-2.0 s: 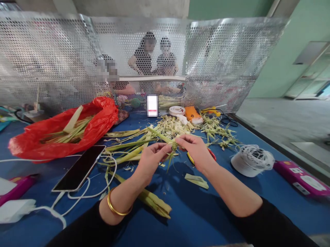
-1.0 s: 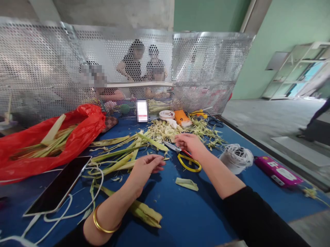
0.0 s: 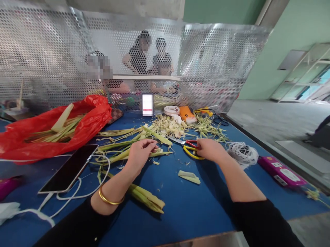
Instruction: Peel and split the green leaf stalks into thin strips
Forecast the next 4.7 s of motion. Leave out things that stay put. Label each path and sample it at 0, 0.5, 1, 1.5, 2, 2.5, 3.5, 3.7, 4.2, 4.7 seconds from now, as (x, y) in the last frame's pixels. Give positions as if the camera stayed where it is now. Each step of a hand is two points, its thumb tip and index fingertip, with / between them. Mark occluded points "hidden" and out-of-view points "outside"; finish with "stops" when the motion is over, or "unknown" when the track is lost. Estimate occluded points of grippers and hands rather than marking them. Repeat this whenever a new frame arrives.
short pale leaf offcut: (189, 177) (188, 177) (203, 162) stops
left hand: (157, 143)/(158, 143) (155, 141)/(156, 142) (138, 131)/(137, 131) (122, 133)/(124, 135) (114, 129)/(118, 130) (118, 149)/(122, 147) (156, 142)/(156, 144) (158, 145)/(158, 145) (160, 146)/(159, 145) (161, 145)/(161, 148)
right hand: (199, 151)/(198, 149) (189, 186)/(188, 175) (199, 153)/(201, 157) (176, 153)/(176, 155) (153, 180)/(156, 183) (155, 178)/(158, 182) (152, 154)/(157, 158) (156, 153)/(161, 156) (157, 155)/(156, 155) (156, 155)/(161, 159)

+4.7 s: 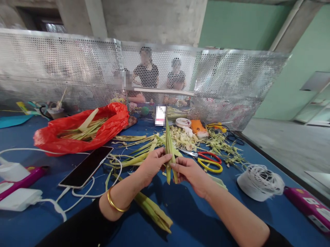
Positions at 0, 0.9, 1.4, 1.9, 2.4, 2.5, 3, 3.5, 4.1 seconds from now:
green leaf stalk: (170, 152) (172, 155) (175, 155) (175, 158) (175, 163) (173, 163) (154, 166) (156, 168) (150, 156)
long green leaf strip: hidden hidden hidden hidden hidden hidden (207, 189) (183, 199) hidden
left hand: (175, 155)/(174, 158) (176, 155)/(175, 160) (177, 157)/(176, 160) (177, 155)/(172, 163) (178, 158)/(180, 168) (178, 156)/(177, 167) (158, 145)/(159, 150) (170, 150)/(169, 153) (148, 137)/(157, 142)
right hand: (169, 164)/(173, 169) (174, 157)/(170, 166) (180, 155)/(178, 162) (175, 159)/(174, 163) (179, 152)/(180, 160) (177, 156)/(179, 163) (189, 150)/(193, 158) (168, 168)/(173, 175) (192, 154)/(193, 164)

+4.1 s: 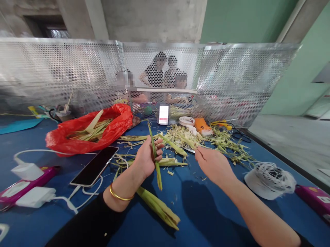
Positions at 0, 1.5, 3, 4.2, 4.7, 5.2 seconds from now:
green leaf stalk: (155, 155) (178, 156) (181, 148) (182, 168) (191, 173) (214, 155)
thin green leaf strip: hidden hidden hidden hidden (162, 176) (145, 173)
left hand: (152, 136)/(161, 141) (177, 154)/(178, 161) (175, 159)/(174, 163) (181, 156)/(175, 163) (178, 151)/(173, 160) (162, 141)/(157, 148)
right hand: (197, 152)/(198, 162) (177, 167)/(182, 171) (184, 161)/(186, 164) (177, 159)/(180, 169) (182, 158)/(186, 171) (211, 142)/(210, 150)

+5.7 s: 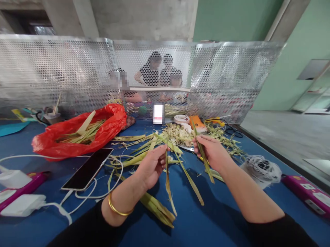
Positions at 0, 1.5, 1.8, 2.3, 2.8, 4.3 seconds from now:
green leaf stalk: (202, 151) (176, 155) (180, 155) (175, 151) (174, 151) (171, 152)
thin green leaf strip: (168, 180) (178, 198) stops
left hand: (168, 146)/(168, 151) (175, 159)/(174, 163) (176, 162)/(178, 164) (176, 161)/(176, 164) (173, 161)/(172, 165) (178, 157)/(175, 162)
right hand: (194, 137)/(193, 142) (178, 156)/(178, 158) (182, 160)/(181, 161) (181, 163)/(177, 157) (180, 161)/(179, 163) (174, 161)/(181, 165)

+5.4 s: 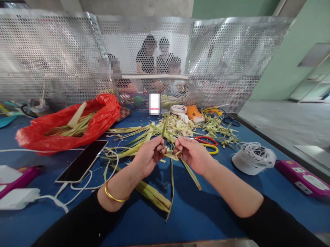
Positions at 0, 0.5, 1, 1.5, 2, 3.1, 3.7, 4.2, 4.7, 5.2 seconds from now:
green leaf stalk: (163, 137) (162, 145) (154, 145) (147, 153) (159, 147) (167, 149) (166, 148) (162, 147) (143, 139) (158, 140)
thin green leaf strip: (172, 185) (172, 185) (172, 185) (172, 185) (172, 185) (172, 185) (172, 185) (184, 186) (199, 194) (195, 189)
left hand: (164, 137)/(163, 144) (166, 138)/(167, 147) (159, 136)/(158, 142) (151, 137)/(149, 140) (160, 138)/(162, 139) (174, 144)/(172, 146) (168, 143)/(167, 143) (164, 141)/(166, 141) (144, 131)/(143, 132) (164, 137)/(165, 142)
right hand: (177, 137)/(179, 145) (182, 132)/(182, 140) (179, 139)/(180, 148) (217, 117)/(220, 125) (187, 133)/(184, 142) (168, 151)/(173, 151) (174, 144)/(177, 150) (173, 146)/(174, 150) (190, 185)/(193, 187) (191, 132)/(190, 129)

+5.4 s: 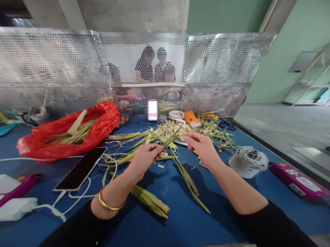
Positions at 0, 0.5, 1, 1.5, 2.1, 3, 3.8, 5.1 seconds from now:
green leaf stalk: (162, 148) (166, 148) (167, 155) (163, 156) (155, 153) (172, 161) (163, 146) (155, 148)
left hand: (165, 147)/(166, 153) (164, 149)/(165, 157) (170, 154)/(170, 163) (164, 156)/(162, 167) (161, 147)/(165, 150) (176, 164)/(176, 166) (164, 148)/(168, 150) (158, 146)/(160, 144)
right hand: (184, 137)/(183, 139) (190, 139)/(185, 140) (193, 137)/(189, 141) (193, 136)/(190, 140) (194, 132)/(193, 129) (187, 136)/(184, 139) (165, 163)/(166, 170) (180, 152)/(182, 155)

